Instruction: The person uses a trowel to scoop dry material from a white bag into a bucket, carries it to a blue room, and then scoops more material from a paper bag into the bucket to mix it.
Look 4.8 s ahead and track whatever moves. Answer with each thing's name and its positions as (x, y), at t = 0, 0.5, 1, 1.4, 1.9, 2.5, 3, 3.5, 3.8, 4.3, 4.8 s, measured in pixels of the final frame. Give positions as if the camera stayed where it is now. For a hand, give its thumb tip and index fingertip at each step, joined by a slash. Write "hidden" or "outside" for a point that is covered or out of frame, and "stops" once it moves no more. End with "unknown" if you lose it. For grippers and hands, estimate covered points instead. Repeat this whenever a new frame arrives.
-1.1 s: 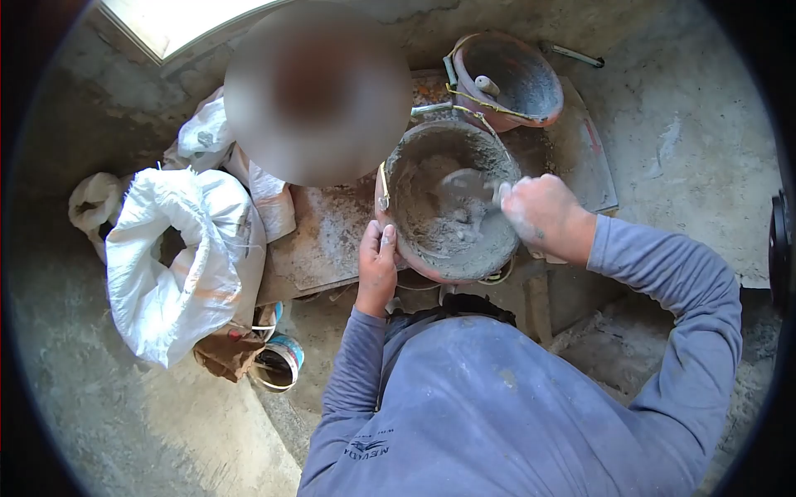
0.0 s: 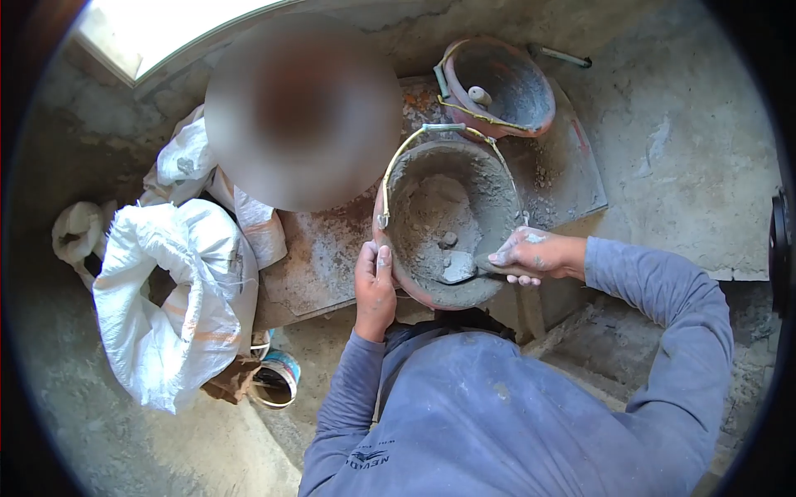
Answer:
pink mixing bucket with grey mortar: (448, 224) (449, 225) (449, 225) (454, 227) (449, 228) (451, 226) (452, 229) (461, 238) stops
metal trowel with wooden handle: (476, 265) (482, 245) (504, 195) (489, 235) (485, 247) (476, 226) (458, 217) (488, 256) (492, 266) (495, 249) (528, 222)
left hand: (386, 248)/(392, 259) (378, 252)/(384, 238) (378, 247)/(387, 244) (385, 248)/(394, 250) (385, 246)/(392, 254) (384, 247)/(391, 255) (387, 248)/(394, 259) (392, 235)/(405, 240) (392, 234)/(404, 235) (389, 236)/(401, 228) (388, 236)/(399, 225)
right hand: (491, 264)/(504, 280) (502, 234)/(502, 250) (533, 222)/(533, 216) (519, 258)/(519, 255) (501, 259)/(504, 245) (507, 239)/(503, 228) (493, 226)/(491, 220) (511, 260)/(523, 251) (504, 272)/(523, 281) (513, 236)/(509, 247) (561, 245)/(560, 229)

